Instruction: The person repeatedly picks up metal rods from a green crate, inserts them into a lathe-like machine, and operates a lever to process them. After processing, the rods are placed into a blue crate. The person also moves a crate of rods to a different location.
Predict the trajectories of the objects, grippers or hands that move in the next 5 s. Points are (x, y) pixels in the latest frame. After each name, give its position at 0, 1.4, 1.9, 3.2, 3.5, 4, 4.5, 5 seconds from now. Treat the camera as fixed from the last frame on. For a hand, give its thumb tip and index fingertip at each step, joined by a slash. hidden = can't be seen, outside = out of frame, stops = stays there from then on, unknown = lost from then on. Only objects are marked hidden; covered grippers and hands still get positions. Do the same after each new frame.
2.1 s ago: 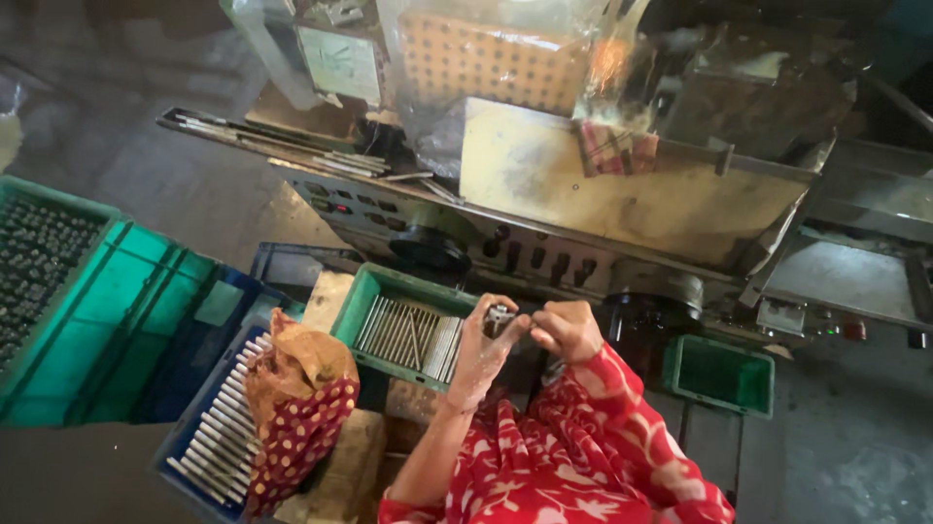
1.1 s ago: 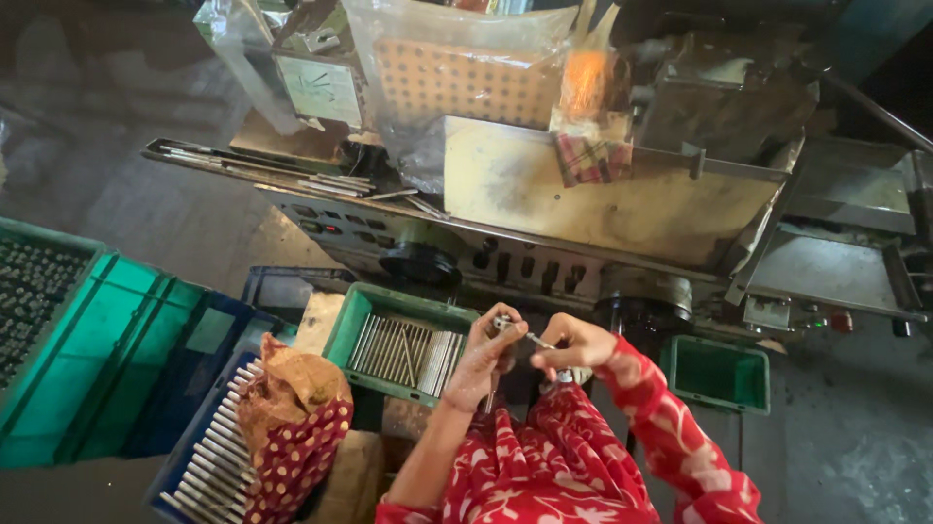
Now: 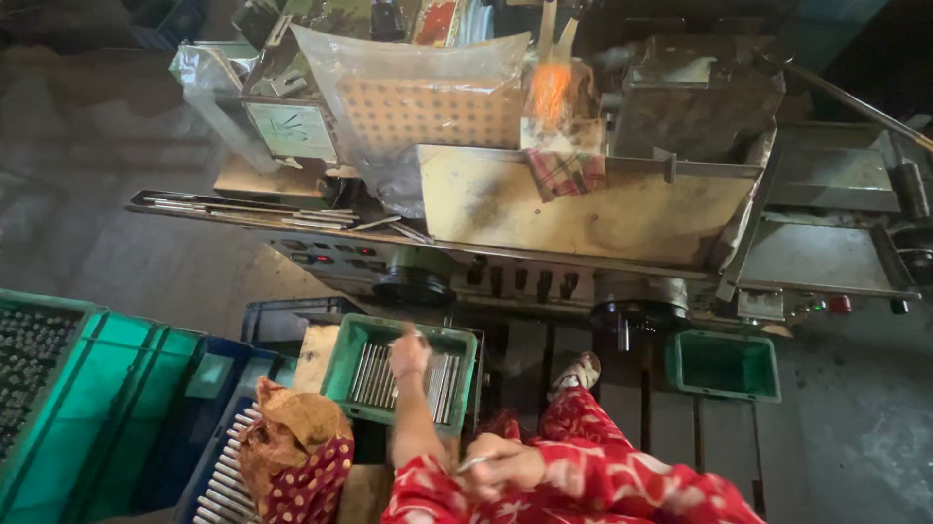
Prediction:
steel rod: hidden (532, 249) (558, 123) (550, 131) (552, 120) (561, 76) (548, 101) (534, 91)
steel rod: hidden hidden hidden (527, 106) (530, 116) (559, 90) (545, 113) (522, 114)
small metal ring clamp: (415, 336) (533, 244) hidden hidden hidden (528, 62) (518, 93) (507, 90)
small metal ring clamp: hidden hidden hidden (497, 103) (500, 106) (509, 105) (518, 104) (491, 113)
small metal key wrench: (474, 463) hidden hidden (905, 184) (901, 187) hidden hidden hidden
left hand: (424, 333)/(411, 329) (541, 275)/(532, 262) (539, 82)/(542, 88) (521, 102)/(522, 98) (531, 97)/(518, 90) (553, 76)/(535, 73) (539, 96)/(520, 95) (523, 94)/(498, 93)
right hand: (469, 487)/(489, 508) (690, 264)/(694, 271) (884, 159)/(893, 186) (913, 176)/(900, 207) (905, 189)/(899, 214) (927, 173)/(915, 183) stops

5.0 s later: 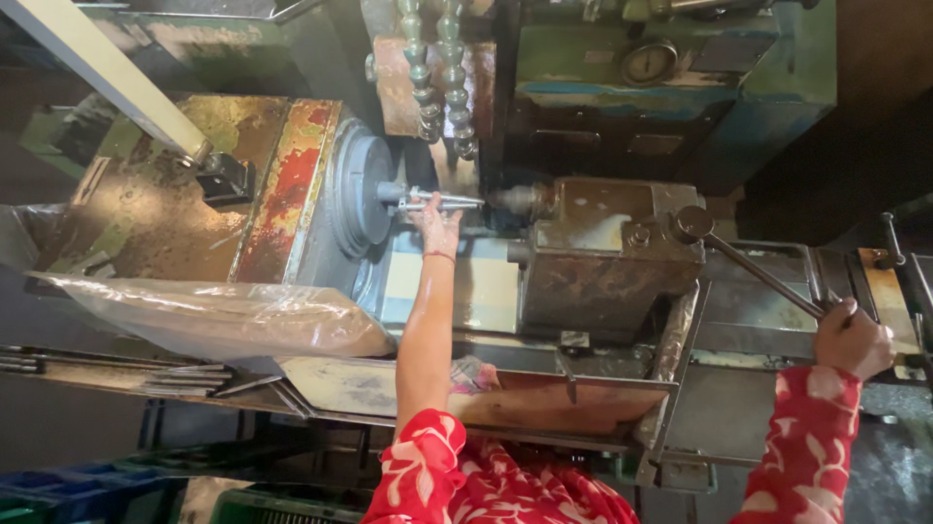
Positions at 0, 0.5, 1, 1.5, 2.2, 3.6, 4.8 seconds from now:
steel rod: (440, 207) (440, 206) (432, 266) (354, 452) (313, 482) outside (318, 519)
small metal ring clamp: (405, 205) (405, 206) (427, 255) (353, 442) (312, 474) (330, 523) (317, 509)
left hand: (439, 188)/(413, 183) (436, 183)/(415, 184) (450, 264)/(445, 264) (369, 437)/(366, 445) (323, 465)/(312, 474) (342, 498)/outside (327, 497)/(334, 497)
right hand: (854, 295)/(845, 304) (836, 307)/(832, 327) (711, 460)/(691, 449) (601, 407)/(605, 436) outside (377, 479)/(377, 496) (340, 499)/(339, 491)

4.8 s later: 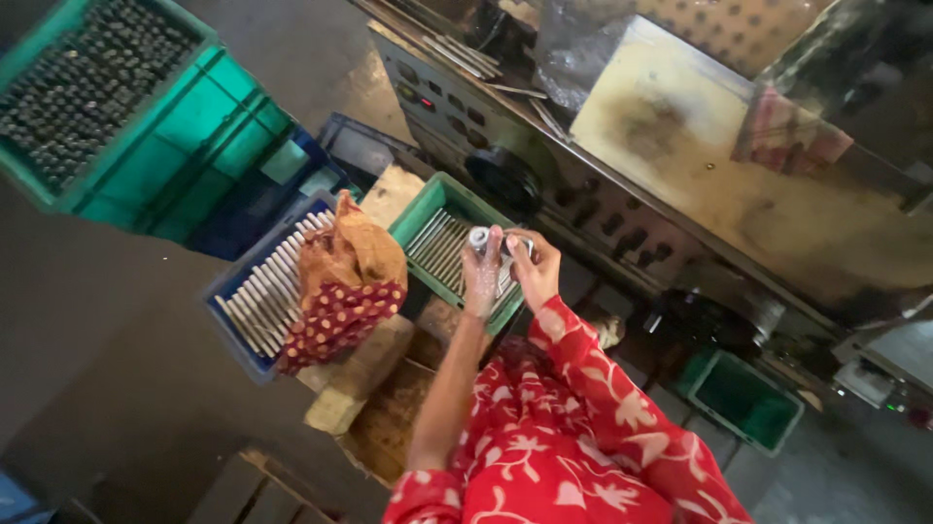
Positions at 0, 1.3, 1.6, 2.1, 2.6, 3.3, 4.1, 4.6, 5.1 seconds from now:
steel rod: hidden hidden hidden (498, 312) (569, 272) (569, 272) (551, 313) (577, 294) (559, 317)
small metal ring clamp: (480, 237) (649, 340) (638, 347) (592, 303) (585, 257) (574, 263) (582, 271) (591, 279) (602, 273)
small metal key wrench: (526, 246) (683, 366) (674, 372) (627, 327) (619, 280) (600, 276) (616, 298) (623, 308) (615, 313)
left hand: (497, 230)/(499, 235) (451, 370)/(448, 364) (446, 365)/(444, 354) (473, 317)/(474, 309) (576, 275)/(576, 249) (597, 281)/(587, 265) (601, 289)/(597, 278) (613, 302)/(606, 289) (613, 292)/(609, 285)
right hand: (511, 236)/(508, 231) (675, 356)/(676, 352) (663, 362)/(663, 357) (615, 320)/(618, 312) (614, 281)/(612, 268) (610, 278)/(597, 290) (603, 310)/(624, 292) (610, 322)/(631, 304) (609, 340)/(639, 337)

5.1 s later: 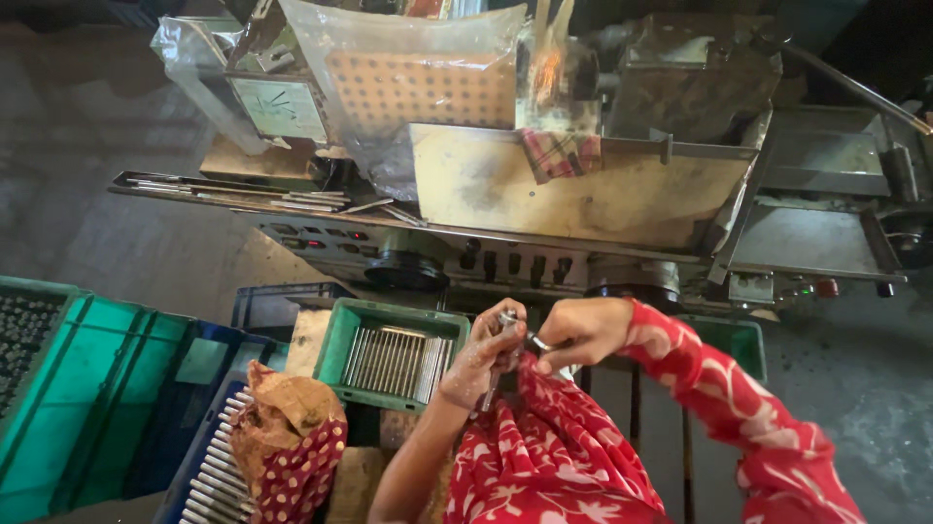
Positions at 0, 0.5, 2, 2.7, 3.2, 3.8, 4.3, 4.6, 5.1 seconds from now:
steel rod: hidden hidden hidden (523, 92) (552, 76) (514, 100) (509, 98) (518, 71) (472, 232)
steel rod: (493, 374) (483, 370) (549, 111) (544, 104) (550, 65) (528, 80) (527, 76) (545, 49) (545, 49)
small metal ring clamp: hidden hidden hidden (492, 85) (488, 90) (483, 95) (479, 98) (477, 57) (472, 229)
small metal ring clamp: (507, 317) (499, 314) hidden hidden (506, 67) (493, 88) (490, 87) (497, 76) (510, 50)
small metal key wrench: (539, 344) (538, 330) hidden (882, 181) hidden hidden (882, 177) (778, 209) (615, 259)
left hand: (523, 328)/(519, 323) (520, 320)/(514, 322) (527, 73)/(520, 72) (523, 81)/(512, 73) (549, 61)/(527, 62) (522, 79)/(497, 79) (513, 76)/(488, 81) (508, 48)/(503, 60) (494, 225)/(489, 228)
right hand: (545, 370)/(570, 353) (537, 354)/(543, 367) (879, 150)/(887, 181) (890, 174)/(887, 202) (905, 172)/(902, 183) (909, 172)/(900, 184) (885, 184)/(887, 199) (828, 311)/(808, 323) (748, 321)/(733, 326)

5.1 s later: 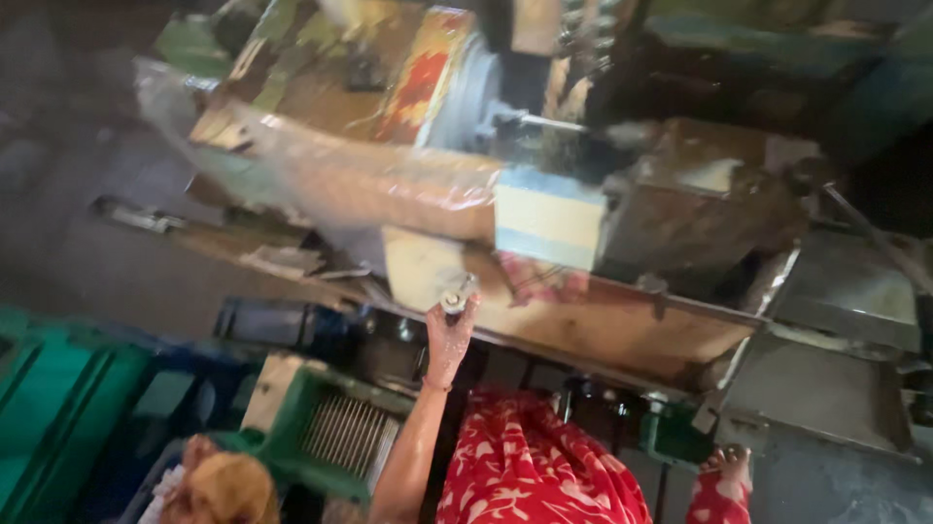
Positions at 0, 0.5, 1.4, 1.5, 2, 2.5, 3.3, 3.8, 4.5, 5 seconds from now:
steel rod: (453, 303) (398, 388) (359, 404) (373, 414) hidden hidden hidden hidden hidden hidden
small metal ring clamp: (453, 300) (381, 399) (322, 431) (322, 427) (481, 395) (550, 421) (562, 445) outside outside outside
small metal key wrench: (602, 353) (434, 376) (398, 384) (402, 377) (554, 383) (609, 423) (607, 454) outside outside outside
open stained cardboard box: hidden outside outside outside outside outside outside (487, 495) (707, 478) (719, 442)
left hand: (477, 299)/(472, 300) (413, 365)/(408, 394) (357, 376)/(373, 385) (363, 382)/(376, 377) (408, 423)/(410, 424) outside outside outside (654, 471)/(630, 454) (660, 444)/(639, 408)
right hand: (738, 427)/(722, 428) (444, 368)/(441, 382) (383, 388)/(383, 374) (382, 384)/(382, 370) (539, 381)/(541, 370) (594, 417)/(596, 408) (593, 443)/(598, 434) outside outside outside

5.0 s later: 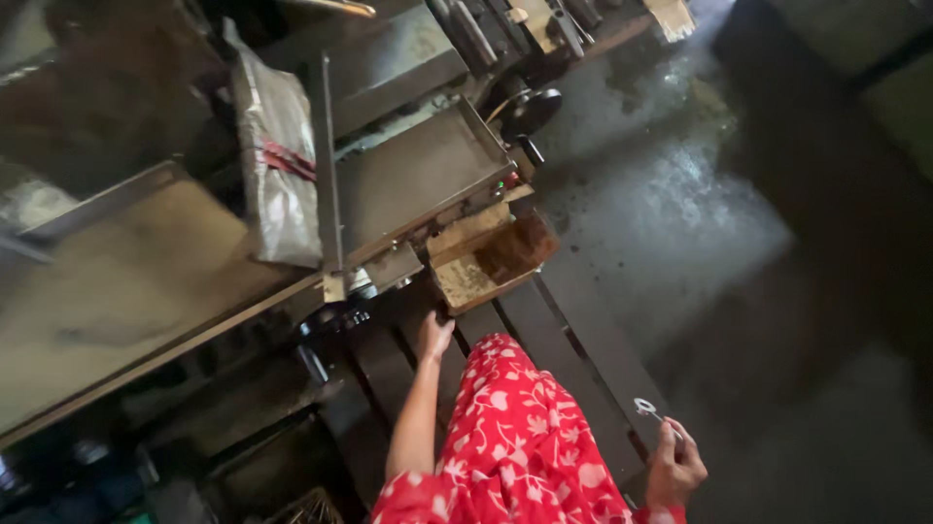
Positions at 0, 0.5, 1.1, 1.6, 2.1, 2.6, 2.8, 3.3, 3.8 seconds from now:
small metal ring clamp: (644, 408) (563, 364) outside outside outside outside stops
small metal key wrench: (676, 434) (605, 351) (417, 414) (287, 465) hidden hidden hidden hidden hidden
left hand: (462, 307)/(432, 295) outside outside outside outside outside outside outside outside
right hand: (667, 422)/(667, 416) (593, 352)/(590, 344) (391, 436)/(385, 428) (254, 503)/(256, 490) outside/(207, 521) (195, 507)/(191, 496) outside outside outside

